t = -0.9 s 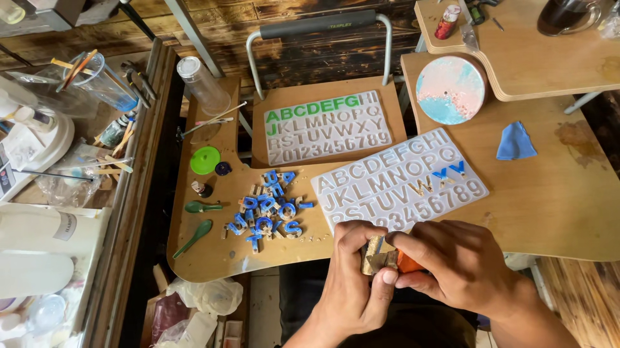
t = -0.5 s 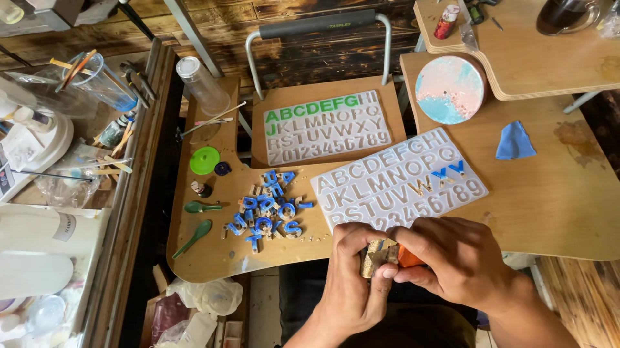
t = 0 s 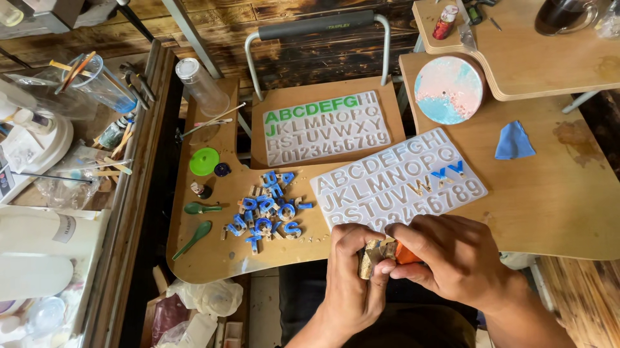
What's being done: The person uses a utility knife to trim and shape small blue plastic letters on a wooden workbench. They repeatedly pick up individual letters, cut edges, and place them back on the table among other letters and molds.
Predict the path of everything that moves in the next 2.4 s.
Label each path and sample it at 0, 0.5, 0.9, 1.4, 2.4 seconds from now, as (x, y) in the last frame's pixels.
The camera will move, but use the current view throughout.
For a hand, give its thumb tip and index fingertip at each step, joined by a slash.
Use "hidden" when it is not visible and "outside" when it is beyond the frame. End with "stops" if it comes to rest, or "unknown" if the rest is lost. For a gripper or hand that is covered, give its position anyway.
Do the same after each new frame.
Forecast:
orange utility knife: (406, 255) (407, 259) (406, 257) (429, 231) (427, 252)
blue and gold resin letter: (372, 258) (372, 260) (370, 264) (370, 232) (379, 242)
left hand: (384, 263)/(377, 237) (387, 268)/(376, 237) (387, 266)/(375, 241) (353, 240)/(388, 220) (382, 246)/(377, 237)
right hand: (386, 272)/(394, 230) (397, 278)/(393, 236) (393, 277)/(394, 231) (421, 258)/(403, 209) (397, 251)/(385, 231)

